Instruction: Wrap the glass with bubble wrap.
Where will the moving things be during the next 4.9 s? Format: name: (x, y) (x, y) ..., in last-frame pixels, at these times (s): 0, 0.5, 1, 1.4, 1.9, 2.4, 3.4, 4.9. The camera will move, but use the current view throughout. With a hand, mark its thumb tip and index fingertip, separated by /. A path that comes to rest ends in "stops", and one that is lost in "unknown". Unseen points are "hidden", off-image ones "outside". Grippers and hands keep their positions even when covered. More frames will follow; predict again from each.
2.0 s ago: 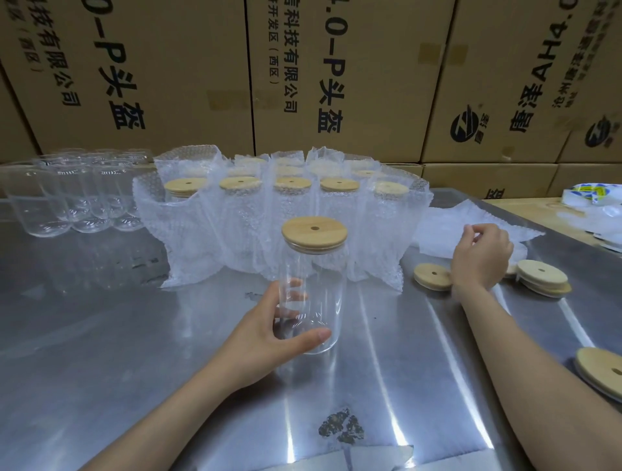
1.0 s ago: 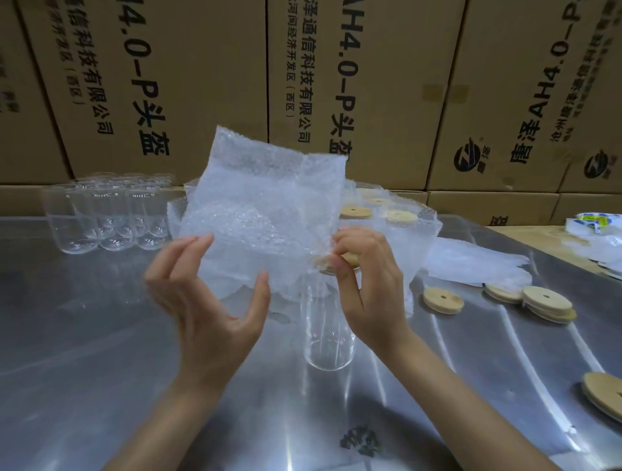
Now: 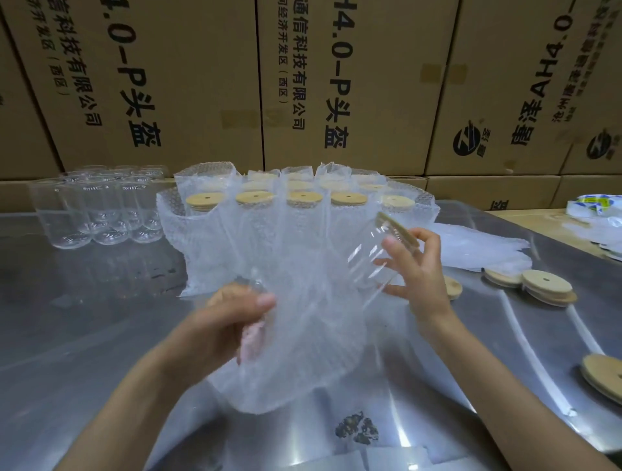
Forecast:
glass with wooden lid: (377, 258) (395, 238) (364, 267) (320, 290) (322, 280) (320, 289) (298, 265) (325, 309)
bubble wrap bag: (296, 330) (313, 333) (283, 326) (233, 326) (284, 281) (310, 289) (294, 275) (321, 318)
left hand: (280, 322)/(254, 339) (337, 320)/(327, 360) (298, 283)/(292, 330) (317, 293)/(301, 325) (218, 244)/(218, 253) (285, 283)/(274, 257) (273, 274)/(275, 262) (356, 347)/(335, 274)
right hand: (389, 235)/(401, 229) (443, 217)/(412, 229) (391, 245)/(383, 226) (337, 283)/(332, 265) (372, 262)/(369, 264) (358, 278)/(344, 274) (391, 242)/(374, 232) (319, 306)/(322, 258)

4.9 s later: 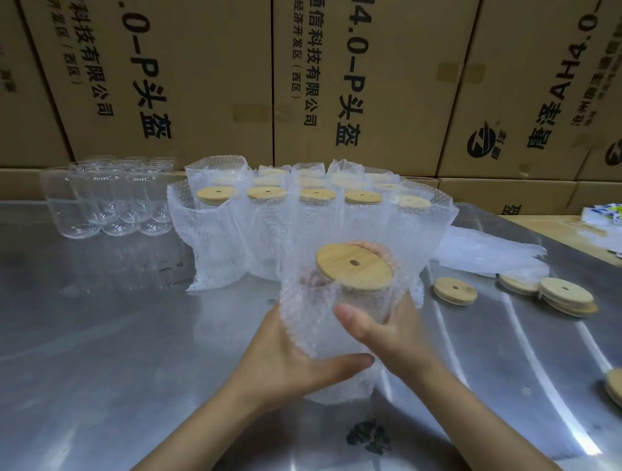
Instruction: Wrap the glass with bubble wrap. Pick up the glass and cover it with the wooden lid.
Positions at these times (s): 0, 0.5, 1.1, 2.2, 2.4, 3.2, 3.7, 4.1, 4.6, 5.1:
glass with wooden lid: (340, 311) (256, 270) (208, 253) (217, 248) stops
bubble wrap bag: (335, 320) (261, 280) (208, 259) (213, 253) (213, 253) (208, 259) stops
clear glass: (152, 203) (152, 203) (152, 203) (152, 203) (152, 203) (152, 203) (152, 203) (155, 199) (149, 234) (133, 265)
left hand: (372, 353)/(351, 275) (301, 282)/(248, 232) (239, 255)/(178, 225) (245, 260)/(205, 230) (248, 258)/(209, 231) (175, 312)/(165, 284) (146, 207)/(110, 173) (150, 195)/(145, 166) (149, 239)/(150, 233) (157, 275)/(141, 289)
right hand: (335, 308)/(338, 258) (345, 269)/(357, 249) (342, 295)/(356, 272) (362, 275)/(391, 245) (362, 276)/(390, 246) (270, 314)/(275, 296) (253, 317)/(257, 285) (251, 318)/(250, 284) (251, 319)/(254, 285) (253, 314)/(257, 290)

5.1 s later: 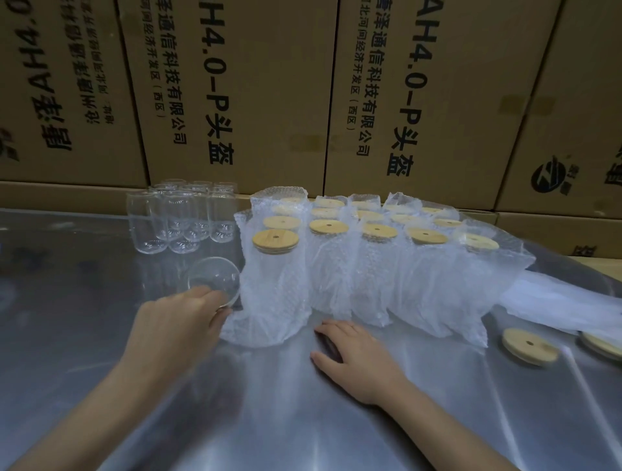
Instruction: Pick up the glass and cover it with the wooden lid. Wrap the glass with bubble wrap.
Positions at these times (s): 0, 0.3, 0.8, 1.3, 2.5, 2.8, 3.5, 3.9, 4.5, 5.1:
clear glass: (206, 291) (237, 320) (371, 342) (403, 333) (408, 340) (414, 345) (408, 346) (404, 346) (405, 345) (403, 352)
round wooden lid: (530, 347) (530, 347) (530, 347) (530, 347) (517, 331) (511, 289) (422, 283) (418, 287) (416, 282) (414, 287)
left hand: (227, 304)/(212, 315) (268, 349)/(247, 361) (399, 376)/(394, 371) (417, 381)/(394, 312) (413, 397)/(396, 343) (424, 398)/(401, 334) (432, 400)/(411, 333) (435, 402)/(414, 334) (435, 408)/(412, 335) (434, 409)/(410, 335)
right hand: (310, 350)/(312, 323) (304, 376)/(311, 322) (352, 379)/(364, 319) (395, 355)/(410, 298) (512, 327)/(518, 320) (504, 288)/(516, 269) (431, 296)/(419, 279) (419, 303)/(417, 287) (521, 329)/(525, 311) (507, 300)/(546, 305)

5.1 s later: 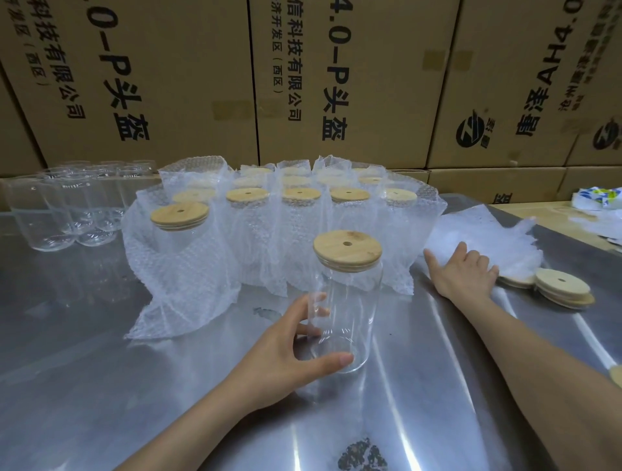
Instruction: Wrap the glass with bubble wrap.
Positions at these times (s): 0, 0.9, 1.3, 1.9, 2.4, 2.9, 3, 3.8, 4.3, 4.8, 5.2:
clear glass: (343, 313) (348, 304) (328, 300) (328, 300) (397, 258) (412, 249) (417, 248) (398, 263) (391, 272) (387, 278) (387, 295)
round wooden lid: (347, 249) (351, 245) (329, 245) (383, 237) (432, 229) (467, 238) (473, 236) (449, 237) (436, 245) (429, 244) (415, 242)
bubble wrap bag: (481, 243) (581, 215) (484, 244) (320, 293) (319, 320) (321, 325) (324, 322) (286, 349) (282, 362) (289, 357) (302, 359)
left hand: (351, 362)/(332, 294) (351, 354)/(323, 283) unknown
right hand: (431, 249)/(465, 248) (517, 217)/(501, 222) unknown

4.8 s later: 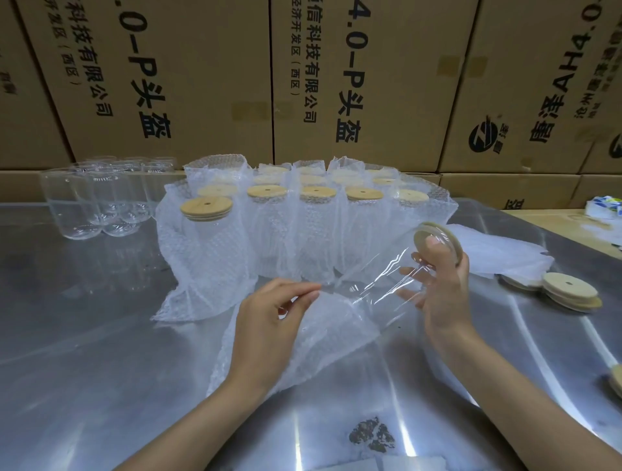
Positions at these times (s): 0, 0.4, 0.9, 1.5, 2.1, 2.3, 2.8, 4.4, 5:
clear glass: (397, 277) (395, 293) (400, 277) (410, 270) (405, 273) (392, 285) (374, 289) (363, 278) (345, 257)
round wooden lid: (438, 245) (425, 242) (448, 243) (463, 241) (445, 246) (434, 249) (418, 252) (423, 273) (394, 233)
bubble wrap bag: (306, 340) (319, 340) (315, 348) (293, 343) (302, 339) (313, 338) (308, 283) (360, 278) (337, 271)
left hand: (318, 291)/(327, 284) (310, 277)/(315, 270) (353, 323)/(298, 353) (351, 333)/(312, 341) (319, 291)/(308, 316) (343, 292)/(333, 317) (373, 321)/(376, 274) (337, 279)/(319, 258) (321, 279)/(323, 259)
right hand: (433, 243)/(432, 239) (418, 249)/(407, 233) (437, 240)/(440, 237) (443, 233)/(459, 239) (424, 238)/(444, 242) (415, 245)/(434, 244) (396, 250)/(401, 247) unknown

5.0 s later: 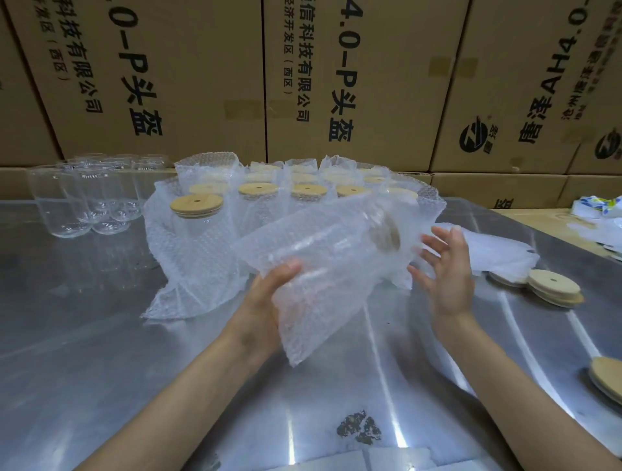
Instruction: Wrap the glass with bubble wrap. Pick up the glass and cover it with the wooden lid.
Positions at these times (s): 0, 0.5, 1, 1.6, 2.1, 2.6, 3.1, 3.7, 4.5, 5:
clear glass: (335, 254) (332, 251) (364, 277) (297, 257) (290, 253) (268, 246) (259, 247) stops
round wooden lid: (383, 230) (377, 233) (404, 230) (297, 218) (286, 215) (266, 205) (255, 204) stops
bubble wrap bag: (326, 267) (327, 261) (359, 277) (295, 252) (287, 253) (265, 251) (258, 251) stops
left hand: (310, 275)/(313, 256) (332, 290)/(313, 263) (362, 339)/(348, 285) (331, 286)/(290, 236) (271, 230)/(216, 184) (133, 262)/(146, 251) (176, 252)/(179, 241) (156, 251)/(155, 251) (114, 202)/(91, 164) (111, 202)/(94, 164)
right hand: (451, 229)/(427, 227) (324, 275)/(291, 285) (394, 228)/(375, 216) (284, 304)/(310, 229) (246, 289)/(298, 237) (238, 273)/(290, 229) (232, 269)/(287, 224) (206, 316)/(218, 316) (175, 326)/(171, 311) (177, 327)/(170, 312)

